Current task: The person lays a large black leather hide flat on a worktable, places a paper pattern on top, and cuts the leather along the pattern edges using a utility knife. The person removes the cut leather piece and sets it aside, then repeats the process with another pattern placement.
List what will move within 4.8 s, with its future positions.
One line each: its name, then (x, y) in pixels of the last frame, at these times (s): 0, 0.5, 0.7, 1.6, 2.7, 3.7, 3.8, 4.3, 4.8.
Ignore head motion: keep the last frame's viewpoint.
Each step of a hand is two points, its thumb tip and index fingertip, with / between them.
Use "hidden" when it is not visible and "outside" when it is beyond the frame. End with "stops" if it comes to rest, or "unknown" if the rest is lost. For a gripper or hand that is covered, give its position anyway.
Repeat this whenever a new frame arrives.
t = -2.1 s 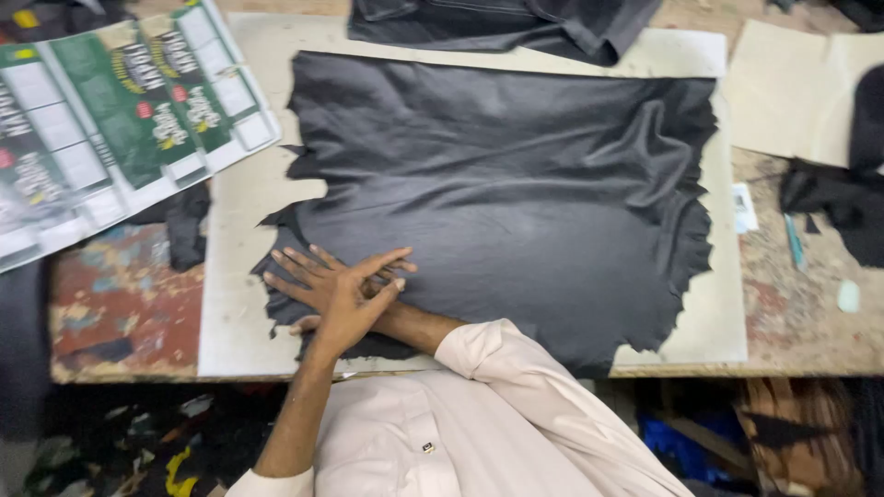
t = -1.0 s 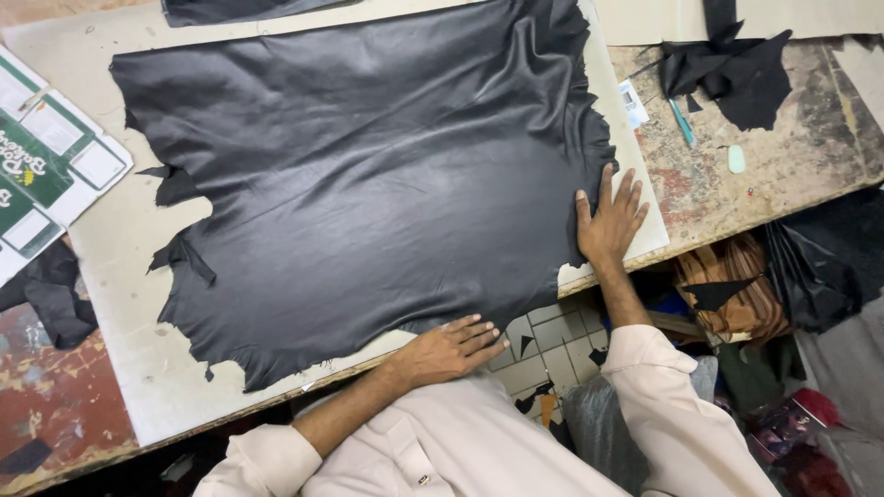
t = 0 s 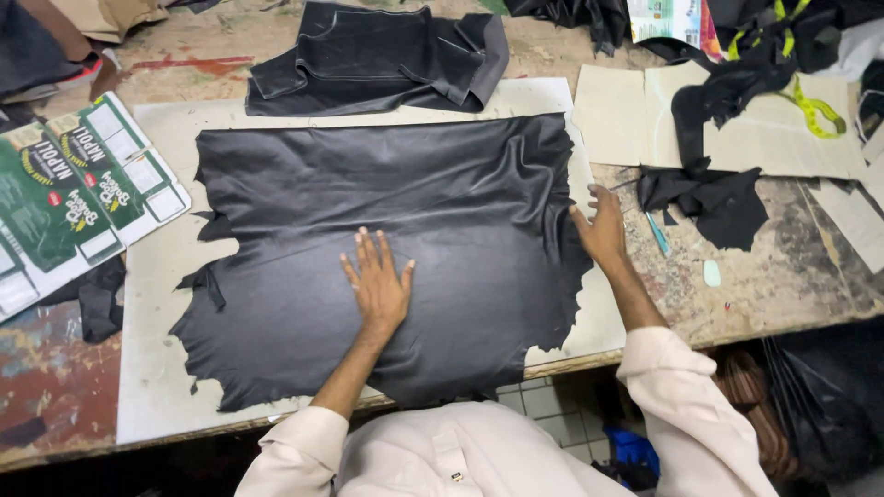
large black leather hide: (387, 255) (390, 240) (388, 269) (374, 274) (377, 248) (397, 244) (404, 251) (406, 236) (397, 244)
left hand: (413, 262)/(378, 231) (455, 249)/(420, 226) (469, 258)/(438, 238) (448, 220)/(404, 206) (346, 148)/(314, 150) (607, 325)/(604, 274) (618, 336)/(627, 284) (271, 313)/(218, 312) (230, 342)/(178, 352)
right hand: (573, 210)/(594, 186) (550, 137)/(556, 120) (591, 325)/(554, 314) (467, 104)/(464, 101) (481, 106)/(470, 95) (593, 250)/(582, 232) (544, 288)/(530, 267) (566, 209)/(575, 178) (571, 297)/(586, 283)

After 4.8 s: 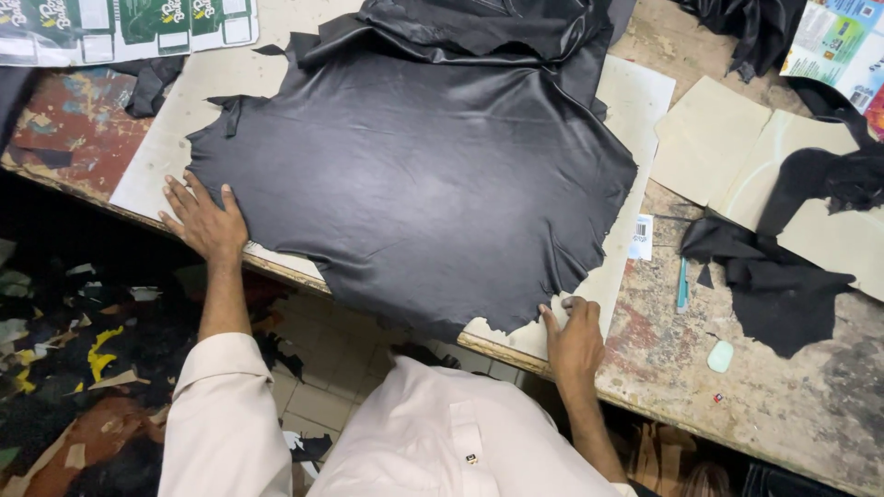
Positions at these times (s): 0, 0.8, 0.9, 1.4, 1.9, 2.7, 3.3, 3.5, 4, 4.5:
large black leather hide: (421, 186) (414, 183) (422, 182) (422, 182) (417, 166) (374, 143) (366, 127) stops
long leather strip with grey back: (483, 14) (483, 14) (483, 14) (483, 14) (483, 14) (483, 14) outside outside (328, 78) (490, 326)
left hand: (226, 187)/(182, 173) (613, 362)/(634, 314) (593, 330)/(611, 283) (297, 282)/(255, 277) (334, 298)/(310, 274) (298, 244)/(298, 232) (350, 223)/(363, 194) (313, 219)/(321, 161) (270, 127)/(241, 21) (276, 283)/(291, 273)
right hand: (544, 308)/(568, 304) (483, 342)/(491, 337) (500, 339)/(509, 333) (490, 264)/(507, 219) (364, 217)/(366, 170) (326, 241)/(298, 232) outside outside (386, 132)/(305, 45) (566, 311)/(563, 286)

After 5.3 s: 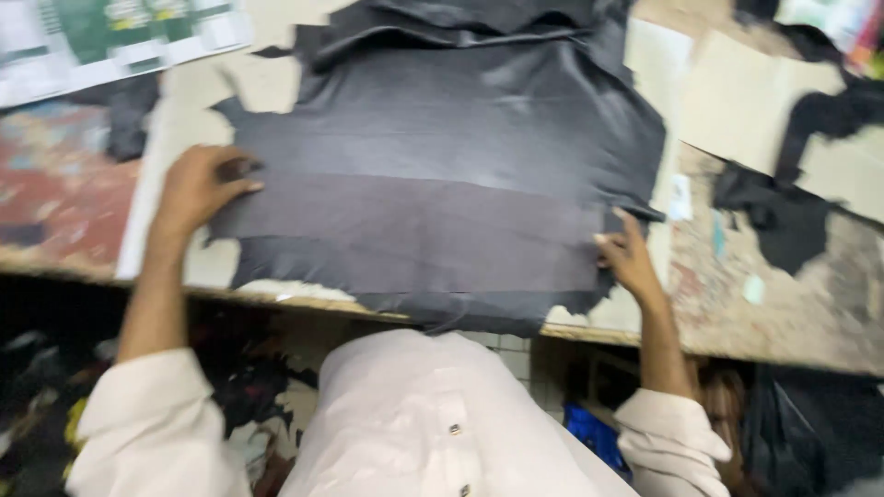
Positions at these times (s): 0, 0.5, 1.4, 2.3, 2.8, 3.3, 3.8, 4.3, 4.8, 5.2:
long leather strip with grey back: (421, 235) (414, 226) (407, 237) (420, 236) (435, 230) (423, 232) (417, 234) (418, 226) (441, 229) (438, 221)
left hand: (258, 192)/(254, 164) (247, 182)/(240, 165) (243, 186)/(233, 168) (203, 183)/(179, 166) (191, 164)/(188, 165) (214, 197)/(198, 183) (229, 208)/(217, 190) (222, 220)/(216, 205) (209, 251)/(196, 239) (339, 254)/(320, 234)
right hand: (598, 241)/(614, 209) (592, 277)/(592, 260) (584, 298)/(591, 269) (563, 289)/(564, 267) (562, 286)/(565, 263) (560, 277)/(565, 260) (519, 263)/(562, 236) (518, 254)/(551, 219) (503, 251)/(535, 214) (503, 247)/(533, 211)

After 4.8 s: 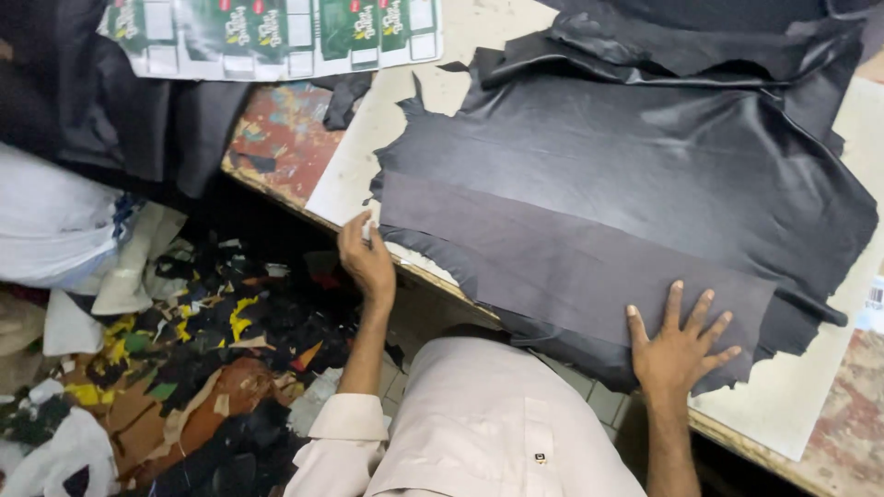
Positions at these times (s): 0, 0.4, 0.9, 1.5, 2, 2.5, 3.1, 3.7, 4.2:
long leather strip with grey back: (566, 269) (567, 259) (569, 252) (560, 254) (547, 256) (553, 258) (556, 259) (528, 241) (505, 225)
left hand: (372, 226)/(367, 214) (466, 261)/(457, 239) (422, 221)/(402, 203) (414, 228)/(397, 207) (411, 229)/(390, 206) (411, 229)/(392, 205) (444, 214)/(417, 184) (438, 188)/(415, 156) (451, 187)/(424, 157)
right hand: (626, 309)/(675, 284) (627, 306)/(674, 281) (628, 304)/(676, 278) (629, 306)/(678, 282) (646, 313)/(680, 293) (641, 312)/(674, 294) (632, 323)/(671, 302) (628, 346)/(655, 322) (568, 359)/(601, 323)

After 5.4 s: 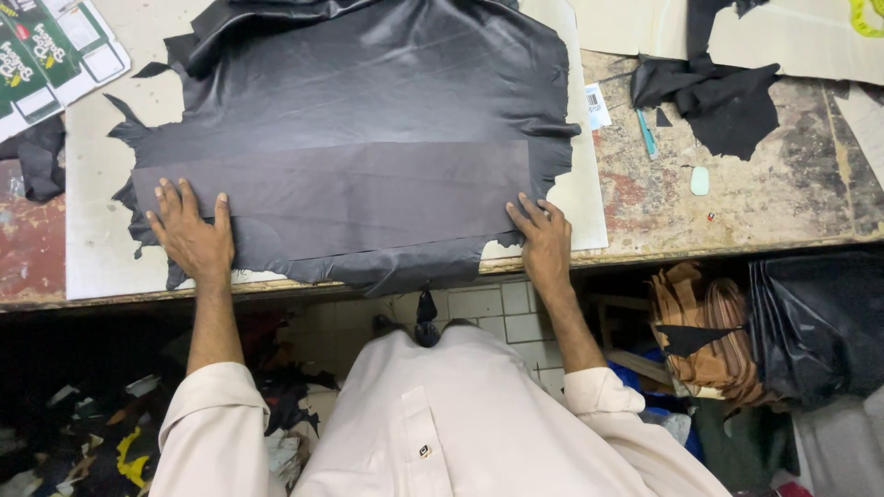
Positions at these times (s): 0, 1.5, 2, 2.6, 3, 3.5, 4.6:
large black leather hide: (366, 124) (357, 82) (378, 63) (361, 68) (344, 76) (357, 43) outside
long leather strip with grey back: (338, 197) (339, 170) stops
cut black leather panel: outside outside outside (809, 31) stops
left hand: (225, 199)/(180, 182) outside outside (322, 63)/(332, 55) outside outside outside
right hand: (534, 233)/(510, 205) outside outside outside (490, 4)/outside outside outside

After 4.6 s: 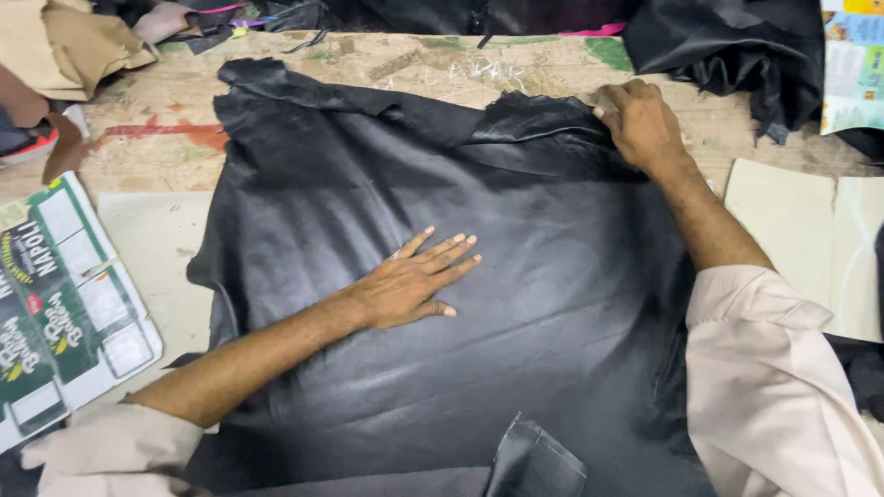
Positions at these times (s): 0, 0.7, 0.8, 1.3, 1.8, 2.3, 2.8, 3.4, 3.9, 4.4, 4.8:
large black leather hide: (456, 283) (450, 278) (456, 278) (483, 287) (481, 348) (468, 418) (497, 439) outside outside stops
long leather strip with grey back: (463, 480) (463, 480) (463, 480) (463, 480) (463, 480) (463, 480) (463, 480) (463, 480) outside outside outside
left hand: (456, 315)/(478, 257) (333, 84)/(289, 38) (337, 84)/(293, 39) (484, 391)/(493, 324) (266, 225)/(197, 199) (349, 415)/(297, 366) (605, 461)/(608, 416) outside outside outside/(548, 486) outside
right hand: (598, 113)/(606, 96) (625, 75)/(627, 73) (627, 79)/(630, 74) (519, 445)/(482, 374) (690, 222)/(715, 186) (669, 404)/(701, 361) (768, 460)/(787, 464) outside outside/(872, 490) outside outside

